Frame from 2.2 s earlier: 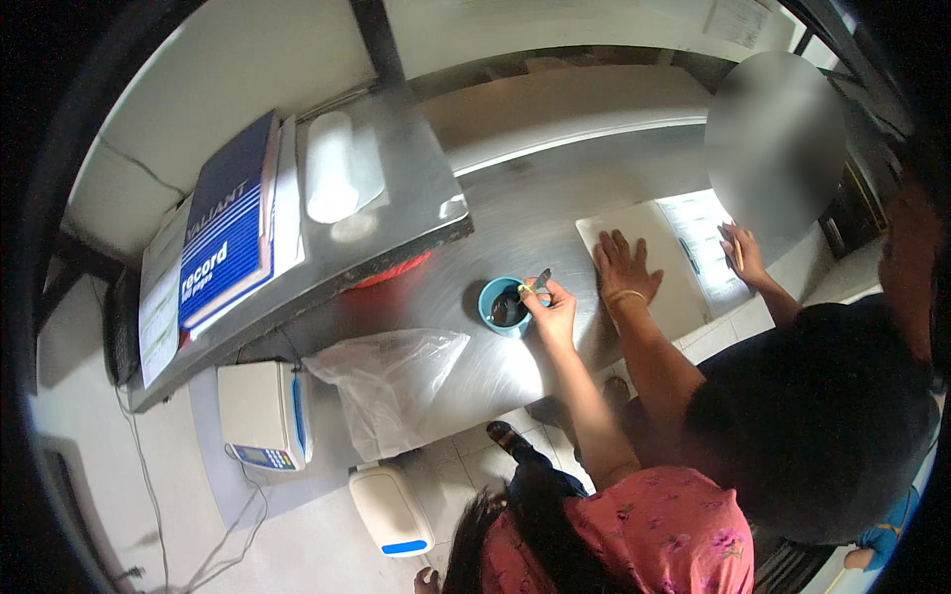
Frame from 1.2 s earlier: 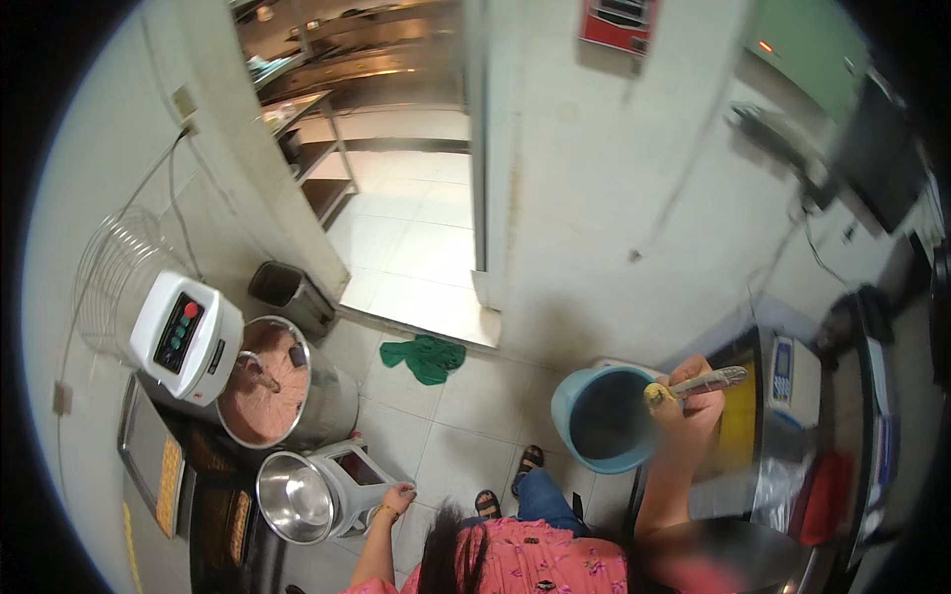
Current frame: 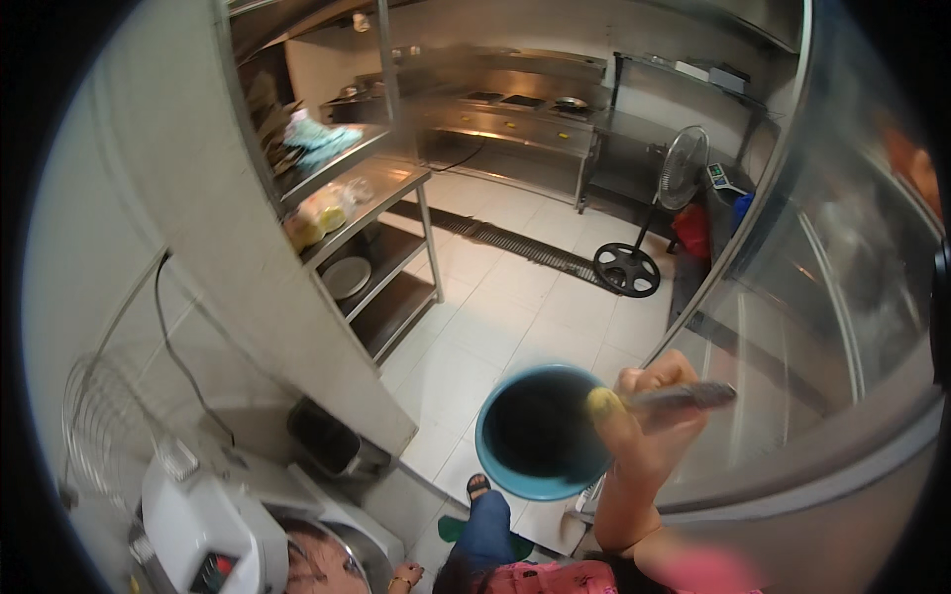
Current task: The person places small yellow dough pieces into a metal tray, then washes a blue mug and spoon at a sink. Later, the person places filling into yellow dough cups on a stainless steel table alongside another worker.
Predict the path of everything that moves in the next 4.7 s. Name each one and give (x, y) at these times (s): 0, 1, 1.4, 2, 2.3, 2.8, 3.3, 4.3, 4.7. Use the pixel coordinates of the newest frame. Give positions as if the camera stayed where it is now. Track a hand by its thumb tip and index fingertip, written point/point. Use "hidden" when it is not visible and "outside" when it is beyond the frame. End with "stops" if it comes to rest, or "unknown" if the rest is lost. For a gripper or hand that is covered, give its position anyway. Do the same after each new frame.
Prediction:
blue speckled mug: (545, 431) (616, 106) (633, 87) (611, 45) (605, 21) outside (580, 59) (473, 112) (376, 111)
metal spoon: (646, 401) hidden hidden hidden hidden hidden (628, 37) (397, 93) (377, 103)
left hand: (421, 566)/(417, 565) (444, 378)/(438, 378) (482, 318)/(477, 318) (505, 238)/(501, 239) (513, 201)/(510, 203) (524, 165)/(521, 168) (482, 244)/(477, 248) (451, 269)/(453, 278) (430, 237)/(434, 245)
right hand: (604, 399)/(642, 402) (665, 28)/(683, 47) (673, 19)/(689, 37) outside/(659, 6) outside outside (602, 32)/(616, 30) (465, 105)/(470, 100) (379, 108)/(385, 103)

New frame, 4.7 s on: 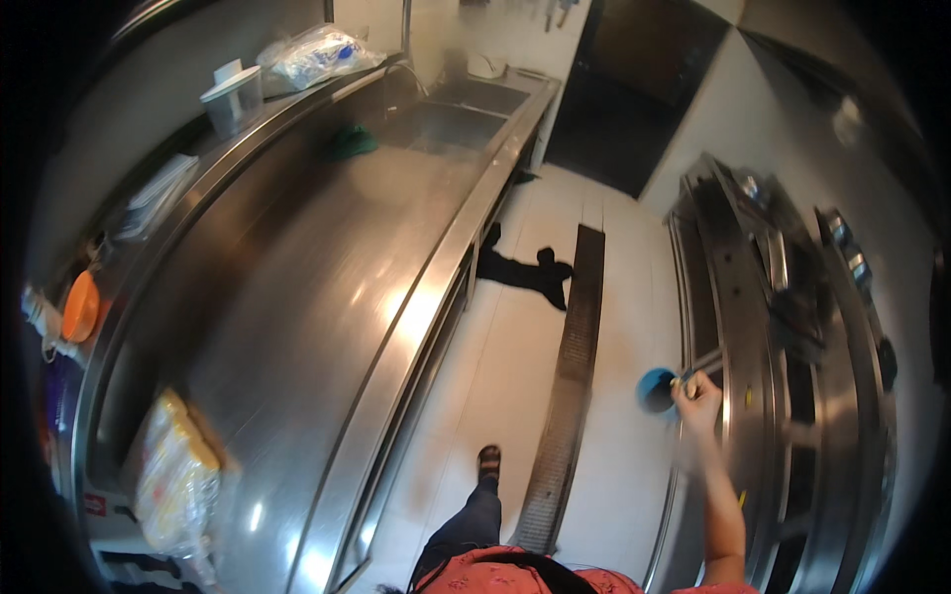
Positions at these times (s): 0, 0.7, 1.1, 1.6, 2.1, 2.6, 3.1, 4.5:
blue speckled mug: (658, 391) (657, 196) (577, 99) (499, 111) (493, 143) (492, 125) stops
metal spoon: (687, 379) (609, 125) (585, 83) (505, 93) (491, 125) (497, 103) stops
metal faucet handle: hidden hidden hidden (444, 79) (444, 79) (444, 79) (435, 90) (430, 93)
left hand: (392, 576)/(387, 578) (520, 251)/(512, 249) (571, 46)/(564, 34) (495, 64)/(489, 61) (475, 94)/(470, 100) (434, 98)/(436, 102) (424, 104)/(427, 103) (486, 116)/(486, 115)
right hand: (677, 389)/(695, 401) (659, 192)/(670, 195) (579, 98)/(587, 100) (500, 108)/(502, 110) (499, 142)/(499, 144) (499, 119)/(496, 116) (494, 100)/(491, 102) (491, 114)/(484, 116)

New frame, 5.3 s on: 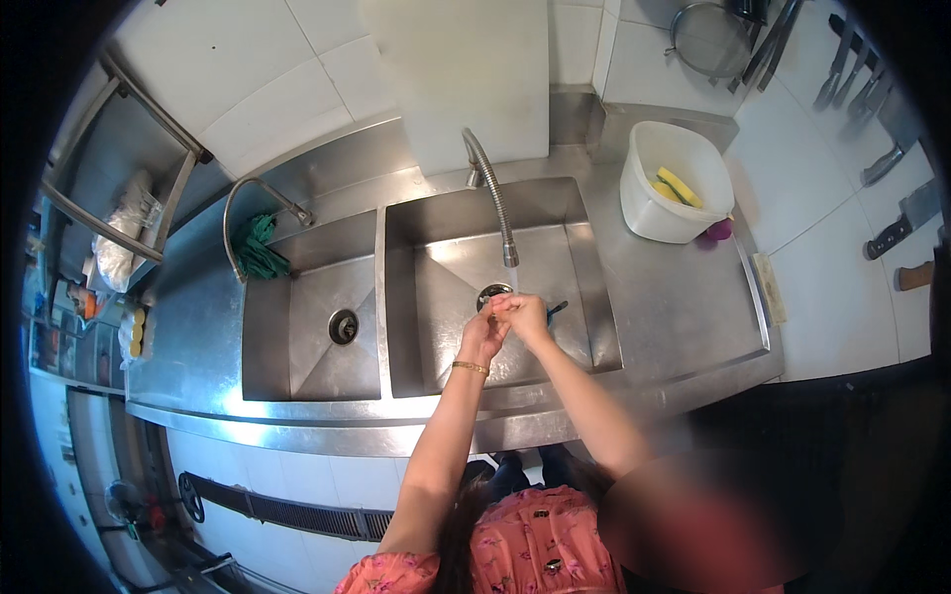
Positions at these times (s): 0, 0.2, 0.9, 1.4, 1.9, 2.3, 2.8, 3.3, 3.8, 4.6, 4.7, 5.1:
left hand: (489, 300)/(501, 298) (495, 296)/(504, 293) (495, 287)/(503, 287) (501, 290)/(507, 287) (503, 286)/(509, 284) (502, 286)/(504, 285) (489, 281)/(492, 274) (487, 264)/(491, 256) (493, 272)/(504, 272) (558, 311)/(552, 312) (559, 313)/(552, 320) (542, 341)/(535, 343)
right hand: (498, 310)/(495, 305) (499, 303)/(497, 300) (507, 281)/(512, 282) (512, 285)/(518, 290) (516, 280)/(518, 286) (513, 280)/(513, 284) (482, 282)/(480, 280) (482, 270)/(476, 265) (499, 304)/(490, 276) (674, 172)/(674, 161) (681, 180)/(687, 165) (677, 194)/(682, 189)

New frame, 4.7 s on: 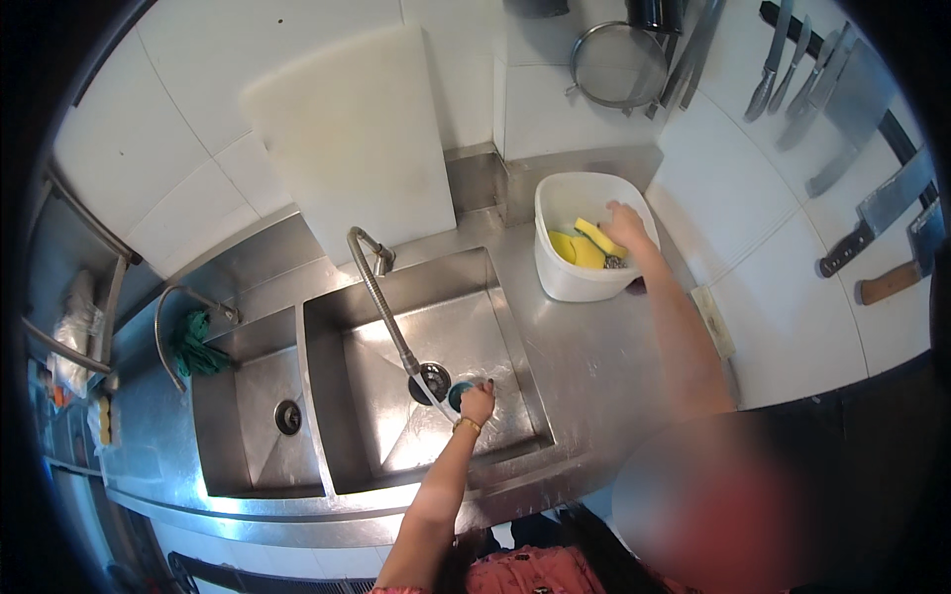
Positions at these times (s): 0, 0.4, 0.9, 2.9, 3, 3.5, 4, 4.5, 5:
blue speckled mug: (462, 396) (462, 396) (462, 396) (431, 434) (428, 433) (396, 397) (403, 391) (399, 389) (398, 398)
metal spoon: (486, 386) (470, 395) (445, 407) (369, 409) (367, 406) (336, 376) (342, 362) (344, 354) (356, 396)
yellow sponge with green scouring side: (597, 236) (592, 226) (461, 371) hidden hidden hidden hidden hidden (380, 361)
left hand: (491, 385)/(487, 391) (480, 413)/(474, 415) (445, 423)/(452, 420) (405, 419)/(389, 421) (404, 419)/(388, 419) (367, 386)/(368, 395) (368, 380)/(367, 388) (367, 378)/(363, 382) (371, 394)/(386, 394)
right hand: (602, 227)/(608, 208) (601, 241)/(607, 233) (476, 386)/(463, 348) (430, 414)/(428, 415) (426, 413)/(423, 414) (388, 417)/(380, 407) (406, 429)/(383, 392) (396, 423)/(376, 393) (379, 380)/(378, 359)

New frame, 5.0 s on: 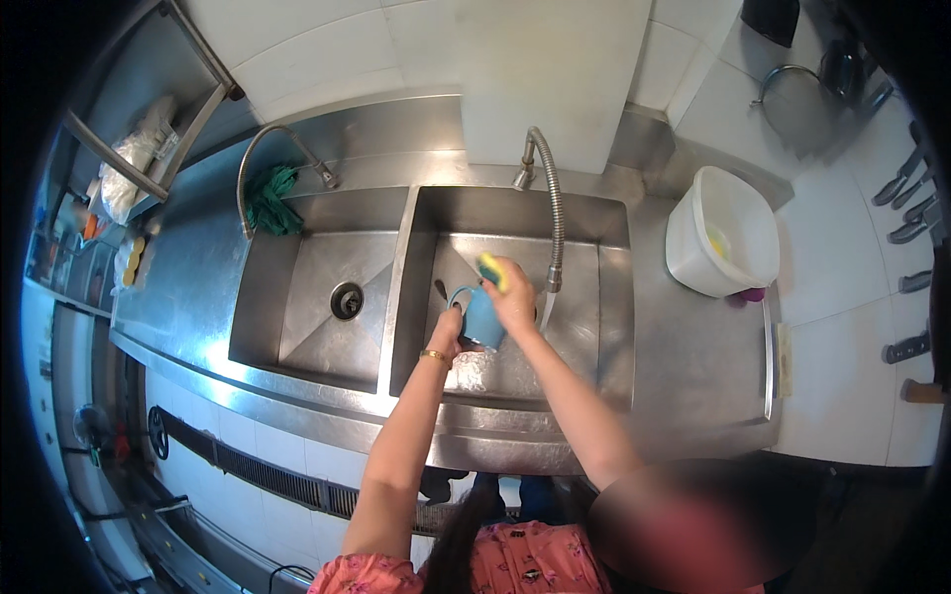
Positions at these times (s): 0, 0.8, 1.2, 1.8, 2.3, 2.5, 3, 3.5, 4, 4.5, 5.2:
blue speckled mug: (480, 316) (485, 291) (495, 292) (524, 313) (523, 345) (518, 337) (520, 349) (536, 353) (528, 374) (510, 349) (534, 341)
metal spoon: (444, 298) (429, 285) (429, 262) (514, 279) (489, 294) (496, 272) (494, 285) (523, 290) (525, 320) (503, 292) (522, 287)
yellow sponge with green scouring side: (492, 270) (498, 330) (502, 334) (535, 296) (548, 333) (546, 336) (539, 342) (721, 222) (726, 243) stops
left hand: (458, 302)/(471, 307) (459, 300)/(463, 296) (461, 298)/(452, 292) (521, 323)/(513, 318) (505, 325)/(501, 326) (506, 306)/(499, 313) (502, 319)/(498, 315) (525, 333)/(516, 326) (517, 351)/(510, 341) (496, 328)/(488, 318) (522, 306)/(527, 321)
right hand: (483, 289)/(489, 268) (517, 296)/(499, 291) (524, 296)/(503, 291) (539, 330)/(543, 301) (540, 331)/(538, 332) (527, 346)/(526, 345) (532, 360)/(532, 347) (712, 226)/(724, 214) (534, 291)/(546, 275) (507, 304)/(510, 301) (540, 333)/(547, 313)

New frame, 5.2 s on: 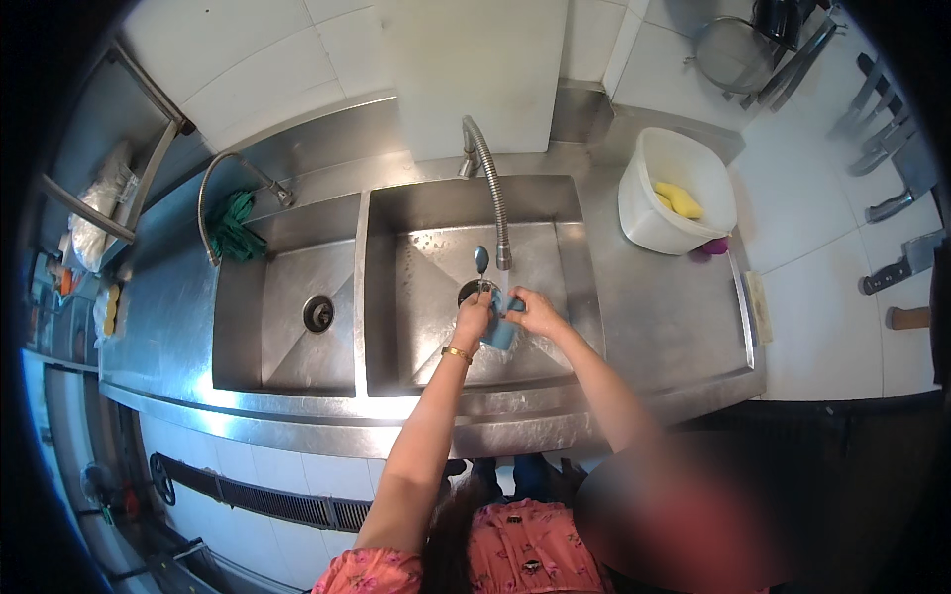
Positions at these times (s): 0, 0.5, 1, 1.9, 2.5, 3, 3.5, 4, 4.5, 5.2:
blue speckled mug: (501, 324) (492, 314) (495, 324) (490, 302) (475, 305) (517, 324) (526, 329) (537, 340) stops
metal spoon: (481, 273) (463, 267) (481, 262) (473, 246) (460, 242) (495, 284) (490, 295) (494, 303) (500, 309) (494, 284)
left hand: (484, 291)/(491, 305) (476, 289)/(483, 296) (492, 291)/(496, 290) (479, 270)/(483, 292) (469, 266)/(477, 286) (497, 302)/(505, 301) (489, 311)/(498, 312) (488, 316)/(490, 318) (499, 321)/(501, 324) (503, 297)/(510, 291)
right hand: (506, 315)/(510, 294) (504, 298)/(501, 293) (495, 294)/(493, 283) (478, 304)/(478, 300) (487, 329)/(484, 313) (525, 305)/(528, 304) (536, 310)/(544, 314) (514, 305)/(515, 308) (501, 283)/(506, 295) (496, 280)/(491, 290)

